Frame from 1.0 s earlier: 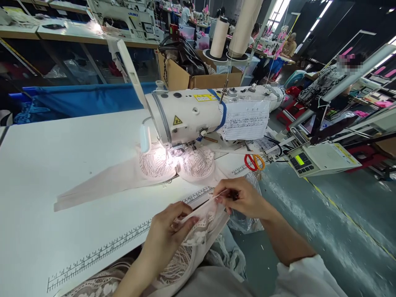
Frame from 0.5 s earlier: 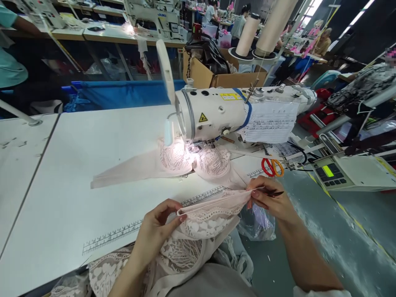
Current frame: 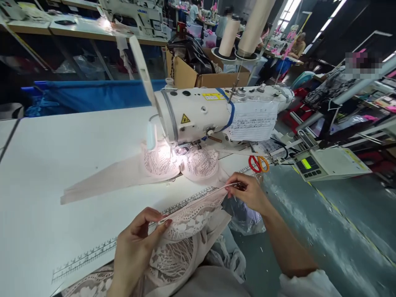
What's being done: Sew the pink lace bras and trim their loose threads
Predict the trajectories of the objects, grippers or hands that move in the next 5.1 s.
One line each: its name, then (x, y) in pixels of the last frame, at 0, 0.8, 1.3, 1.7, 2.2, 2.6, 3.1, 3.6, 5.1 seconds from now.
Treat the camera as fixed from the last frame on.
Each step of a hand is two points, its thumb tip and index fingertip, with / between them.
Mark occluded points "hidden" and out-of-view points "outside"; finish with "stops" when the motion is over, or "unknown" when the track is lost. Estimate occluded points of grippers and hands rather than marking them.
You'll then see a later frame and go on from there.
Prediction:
pink lace bra: (186, 235) (194, 239) (207, 240) (204, 242) (204, 241) (204, 241) (202, 241) (202, 241) (202, 247)
orange thread snips with black blades: (239, 186) (261, 190) (232, 204) (241, 190) (225, 198) (223, 199) (236, 199) (224, 203) (266, 221)
left hand: (169, 219)/(160, 225) (189, 231)/(190, 217) (211, 211)/(212, 223) (211, 208)/(213, 212) (212, 209)/(215, 208) (211, 209)/(215, 210) (207, 204)/(207, 205) (209, 204)/(208, 203) unknown
right hand: (226, 187)/(227, 189) (238, 205)/(240, 204) (217, 208)/(218, 209) (225, 190)/(225, 201) (211, 208)/(214, 207) (210, 210)/(213, 205) (221, 204)/(224, 205) (208, 206)/(211, 207) (254, 248)/(241, 234)

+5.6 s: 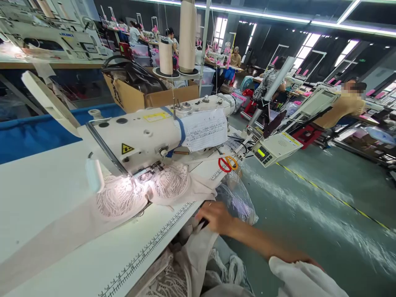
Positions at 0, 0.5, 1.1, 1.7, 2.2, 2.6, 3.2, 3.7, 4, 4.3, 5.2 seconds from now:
pink lace bra: (183, 264) (175, 255) stops
pink lace bra: (145, 192) (145, 192) (144, 193) (138, 195) (134, 193) (132, 191) (142, 193) (144, 195) (142, 195) (142, 194) (139, 198)
orange thread snips with black blades: (203, 223) (222, 161) (175, 167) (169, 184) (165, 186) (166, 186) hidden hidden hidden hidden (164, 188)
right hand: (203, 212)/(202, 215) (219, 162)/(224, 163) (162, 171)/(162, 167) (171, 178)/(153, 183) (168, 182)/(147, 184) (166, 184)/(158, 183) (155, 185)/(157, 180) (159, 183)/(159, 181) (157, 180)/(163, 182) (156, 181)/(160, 179) (167, 184)/(148, 185)

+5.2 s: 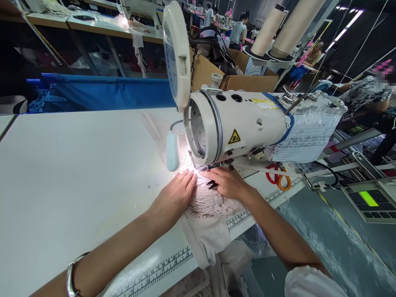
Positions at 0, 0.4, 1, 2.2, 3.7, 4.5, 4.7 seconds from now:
pink lace bra: (196, 188) (192, 188) (191, 187) (176, 180) (171, 180) (167, 175) (167, 175)
orange thread snips with black blades: (213, 184) (212, 185) (217, 184) (216, 190) stops
left hand: (181, 191)/(196, 178) (179, 181)/(195, 173) (198, 193)/(202, 196) unknown
right hand: (218, 181)/(199, 174) (215, 180)/(200, 175) (215, 181)/(203, 179) stops

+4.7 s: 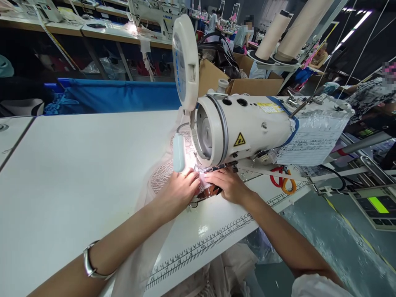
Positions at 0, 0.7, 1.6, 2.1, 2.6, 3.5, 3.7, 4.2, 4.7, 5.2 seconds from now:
pink lace bra: (172, 175) (167, 174) (157, 162) (157, 161) (162, 160) (147, 268) (153, 291) outside outside outside
orange thread snips with black blades: (218, 191) (219, 190) hidden hidden hidden (234, 212) (254, 223) (275, 222) (278, 220) (282, 224)
left hand: (196, 185)/(199, 186) (184, 183)/(200, 179) (183, 167)/(194, 161) (182, 168)/(192, 164) (164, 165)/(168, 156) (203, 221)/(188, 226) (218, 263)/(205, 258) outside outside/(229, 290) outside/(233, 294)

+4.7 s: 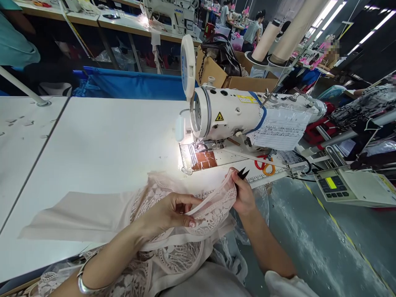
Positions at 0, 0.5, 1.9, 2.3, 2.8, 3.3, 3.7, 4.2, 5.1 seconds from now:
pink lace bra: (170, 214) (172, 215) (159, 217) (193, 219) (228, 220) (210, 241) (199, 253) (199, 254) (215, 251)
orange thread snips with black blades: (242, 175) (243, 175) (234, 165) stops
left hand: (198, 225)/(205, 214) (201, 225)/(207, 216) (194, 206)/(194, 211) unknown
right hand: (232, 172)/(233, 178) (233, 172)/(237, 181) (226, 142)/(228, 138) unknown

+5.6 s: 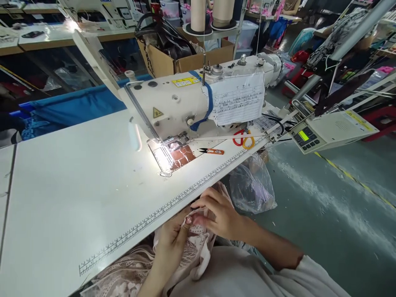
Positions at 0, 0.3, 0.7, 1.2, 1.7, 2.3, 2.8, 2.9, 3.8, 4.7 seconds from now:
pink lace bra: (195, 246) (194, 244) (193, 241) (191, 240) (194, 241) (193, 240) (194, 245) (194, 245) (193, 238) (193, 238)
left hand: (195, 216)/(202, 216) (192, 213)/(202, 216) (189, 216)/(192, 229) (194, 220)/(202, 216) (201, 207)/(207, 212) (201, 208)/(208, 205) (213, 212)/(212, 226) (215, 210)/(210, 227) (204, 208)/(206, 220) (200, 211)/(201, 225)
right hand: (193, 220)/(195, 214) (202, 203)/(206, 212) (209, 198)/(210, 204) (206, 200)/(213, 209) (215, 201)/(201, 195) (214, 202)/(199, 197) (212, 199)/(219, 213) (217, 191)/(232, 205) (227, 180)/(230, 188) (219, 187)/(221, 193)

